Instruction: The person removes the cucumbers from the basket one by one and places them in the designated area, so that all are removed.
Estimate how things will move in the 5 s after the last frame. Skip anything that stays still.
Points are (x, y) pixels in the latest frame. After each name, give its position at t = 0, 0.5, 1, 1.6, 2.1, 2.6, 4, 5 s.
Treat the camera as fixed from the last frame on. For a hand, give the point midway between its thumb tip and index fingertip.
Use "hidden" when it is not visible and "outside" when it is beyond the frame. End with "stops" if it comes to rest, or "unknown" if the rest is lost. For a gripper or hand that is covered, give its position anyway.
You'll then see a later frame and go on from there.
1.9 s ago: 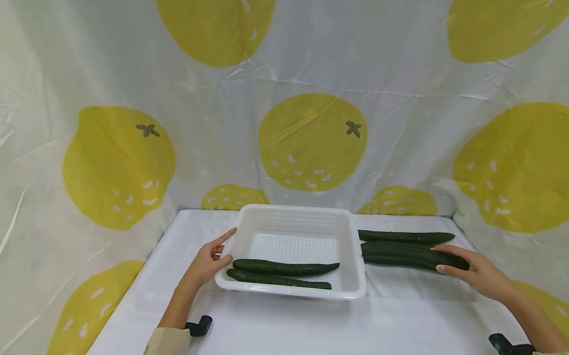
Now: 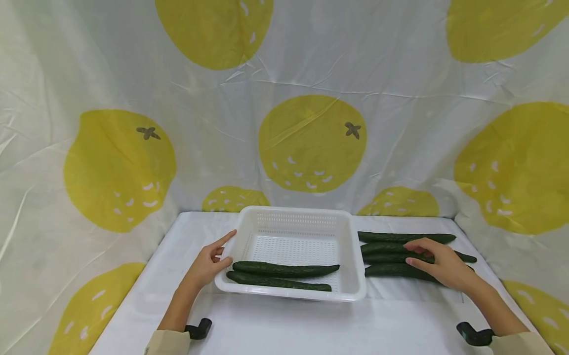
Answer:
dark green cucumber with pointed stem: (286, 270) (286, 270) (286, 270) (286, 270) (286, 270) (286, 270) (288, 265) (310, 242)
right hand: (402, 254) (376, 244) (339, 243) (303, 249) (287, 253) (282, 266) (284, 267) (308, 244)

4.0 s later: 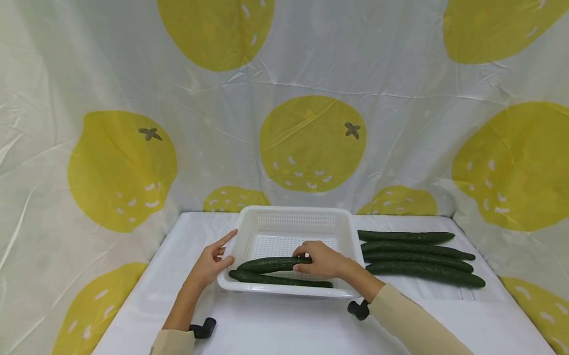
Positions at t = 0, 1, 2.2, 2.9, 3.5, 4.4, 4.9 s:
dark green cucumber with pointed stem: (290, 263) (311, 240) (401, 249) (433, 270) (432, 280) stops
right hand: (286, 265) (310, 243) (396, 250) (429, 272) (425, 281) (418, 279) (399, 263)

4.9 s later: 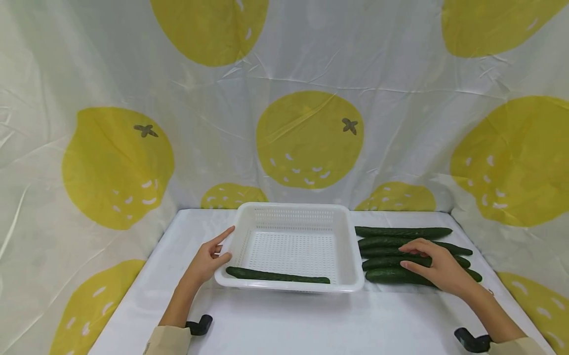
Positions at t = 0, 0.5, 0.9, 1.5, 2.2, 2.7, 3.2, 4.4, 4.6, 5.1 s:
slender dark green cucumber: (278, 277) (278, 277) (278, 277) (278, 277) (278, 277) (278, 277) (284, 278) (297, 246) (307, 241) (339, 244)
right hand: (396, 259) (375, 245) (344, 241) (301, 248) (277, 263) (277, 278) (283, 283) (296, 249) (306, 245) (335, 246)

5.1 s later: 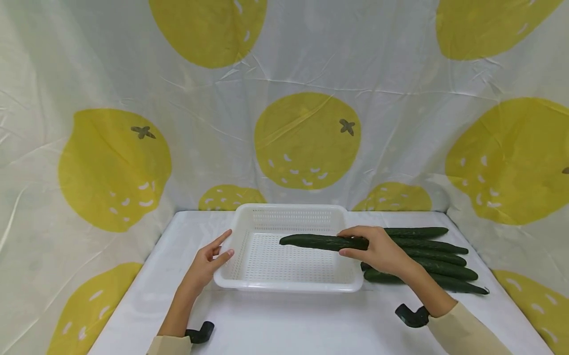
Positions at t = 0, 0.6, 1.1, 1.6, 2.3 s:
slender dark green cucumber: (338, 244) (369, 246) (405, 258) (428, 276) (420, 289)
right hand: (335, 246) (363, 248) (398, 260) (421, 276) (409, 290)

